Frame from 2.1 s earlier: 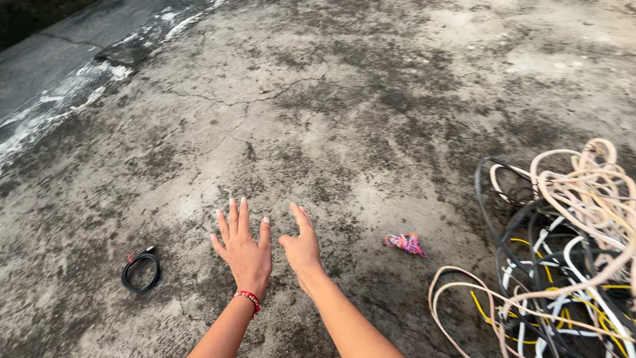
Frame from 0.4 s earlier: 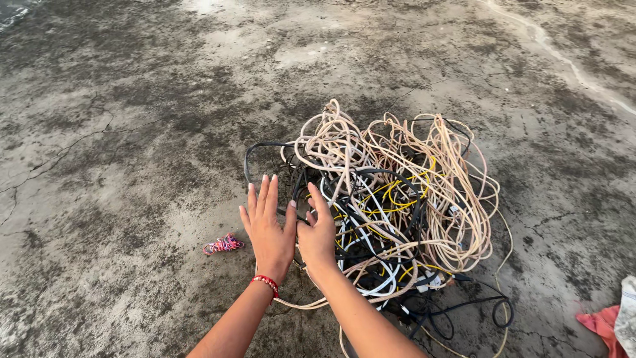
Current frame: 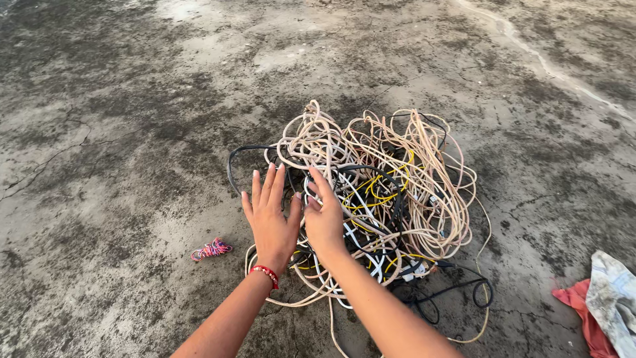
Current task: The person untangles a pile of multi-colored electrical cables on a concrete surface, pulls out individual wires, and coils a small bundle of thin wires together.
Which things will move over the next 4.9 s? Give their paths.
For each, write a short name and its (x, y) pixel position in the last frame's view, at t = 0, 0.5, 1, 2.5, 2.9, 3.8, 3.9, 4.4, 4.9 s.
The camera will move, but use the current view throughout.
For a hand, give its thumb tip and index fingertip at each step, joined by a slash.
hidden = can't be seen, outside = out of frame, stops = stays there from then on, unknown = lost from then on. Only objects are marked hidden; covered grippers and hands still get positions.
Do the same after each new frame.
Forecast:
tangled pile of cables: (368, 209) (368, 209) (368, 209) (358, 212) (357, 210) stops
left hand: (298, 197)/(280, 167) (322, 191)/(312, 158) (340, 194)/(342, 159) (318, 201)/(321, 190) (334, 204)/(332, 203) (303, 174)/(305, 167) (304, 172)/(305, 165) (329, 195)/(330, 188) (325, 221)/(328, 209)
right hand: (309, 208)/(312, 170) (362, 192)/(365, 151) (399, 195)/(384, 156) (409, 205)/(393, 190) (371, 186)/(362, 175) (345, 178)/(340, 164) (346, 178)/(342, 164) (342, 172)/(339, 166) (360, 180)/(362, 169)

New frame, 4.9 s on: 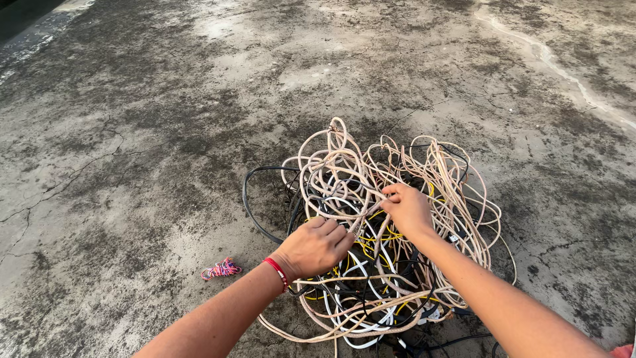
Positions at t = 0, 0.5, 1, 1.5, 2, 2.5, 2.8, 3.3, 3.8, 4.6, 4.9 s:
left hand: (343, 247)/(347, 234) (314, 242)/(294, 237) (329, 221)/(327, 213) (327, 205)/(325, 200) (323, 180)/(323, 175) (373, 240)/(387, 227) (376, 215)/(378, 206) (338, 190)/(342, 173) (336, 194)/(335, 167) (335, 191)/(337, 179) (340, 185)/(335, 183)
right hand: (384, 204)/(386, 192) (403, 198)/(402, 188) (382, 227)/(375, 202) (375, 243)/(369, 223) (394, 224)/(392, 204) (370, 230)/(362, 195) (365, 225)/(360, 223) (385, 195)/(367, 205) (399, 182)/(385, 195) (403, 177)/(388, 192) (413, 171)/(402, 172)

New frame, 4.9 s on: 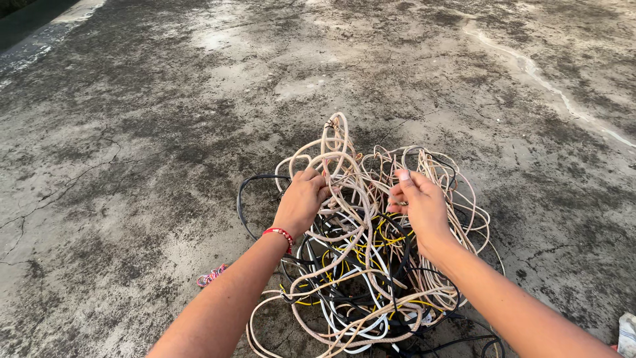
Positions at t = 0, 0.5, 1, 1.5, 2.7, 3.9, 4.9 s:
thin red, yellow and grey wire bundle: hidden hidden hidden hidden (338, 186) (341, 178) (354, 169)
left hand: (332, 189)/(327, 188) (336, 202)/(322, 207) (325, 167)/(309, 190) (357, 215)/(340, 225) (320, 170)/(318, 168) (333, 192)/(330, 191) (360, 171)/(350, 181)
right hand: (403, 174)/(393, 176) (346, 213)/(348, 188) (387, 197)/(386, 181) (384, 183)/(379, 173) (361, 255)/(369, 250) (370, 311)/(341, 289) (372, 285)/(333, 276)

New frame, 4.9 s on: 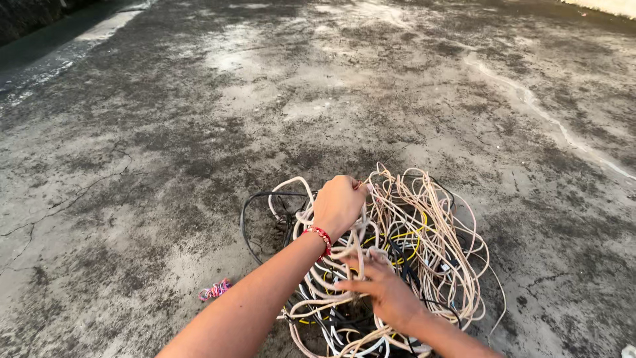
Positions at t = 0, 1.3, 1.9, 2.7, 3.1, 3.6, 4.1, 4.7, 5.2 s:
thin red, yellow and grey wire bundle: (362, 185) (377, 200) (371, 178) (382, 169) (391, 164) (404, 159) (436, 148) (444, 148) (440, 182)
left hand: (367, 187)/(358, 196) (379, 208)/(366, 205) (351, 207)/(335, 206) (376, 163)/(365, 158) (391, 170)/(392, 180) (363, 168)/(375, 163) (341, 176)/(350, 176) (401, 148)/(414, 136) (363, 165)/(365, 134)
right hand: (376, 300)/(338, 288) (388, 198)/(385, 190) (395, 171)/(393, 165) (394, 185)/(397, 186) (349, 217)/(363, 197) (362, 192)/(354, 184) (417, 142)/(400, 143) (349, 196)/(348, 185) (397, 154)/(383, 160)

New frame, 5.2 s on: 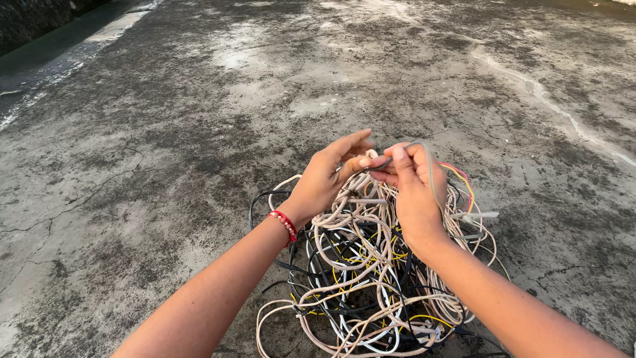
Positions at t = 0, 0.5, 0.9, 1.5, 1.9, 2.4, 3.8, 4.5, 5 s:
thin red, yellow and grey wire bundle: (447, 177) (462, 176) (440, 168) (439, 173) (435, 177) (427, 197) (396, 180) (418, 170) (409, 173)
left hand: (369, 160)/(371, 129) (335, 152)/(340, 147) (353, 146)/(355, 140) (326, 195)/(320, 186) (339, 202)/(331, 200) (311, 158)/(325, 167) (434, 289)/(398, 293) (411, 263)/(391, 280) (360, 155)/(379, 179)
right hand: (403, 149)/(389, 155) (428, 143)/(414, 148) (429, 161)/(415, 161) (419, 174)/(411, 171) (395, 179)/(391, 175) (393, 226)/(386, 224) (435, 164)/(426, 175) (421, 162)/(408, 165) (423, 173)/(401, 163)

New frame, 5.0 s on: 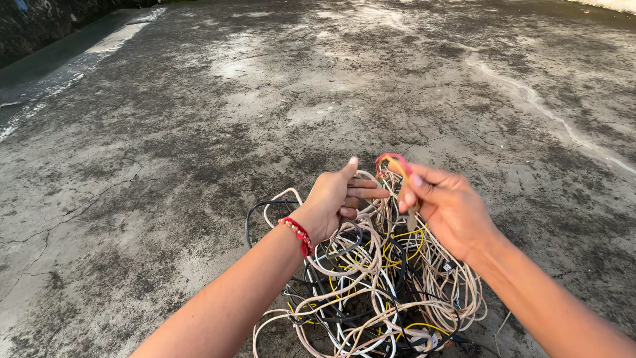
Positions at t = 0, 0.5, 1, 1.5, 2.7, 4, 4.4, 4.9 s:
thin red, yellow and grey wire bundle: (399, 177) (364, 240) (386, 242) (392, 251) (378, 182) (396, 187) (395, 191) (395, 198)
left hand: (353, 160)/(372, 183) (377, 200)/(373, 207) (381, 207)/(378, 221) (391, 215)/(383, 226) (360, 147)/(362, 168) (391, 183)/(394, 178) (394, 190)/(395, 188) (391, 200)/(393, 198)
right hand: (413, 177)/(392, 167) (377, 262)/(359, 248) (400, 183)/(389, 195) (382, 189)/(386, 197) (409, 166)/(397, 164) (403, 157)/(402, 159) (389, 193)/(381, 182) (400, 187)/(393, 181)

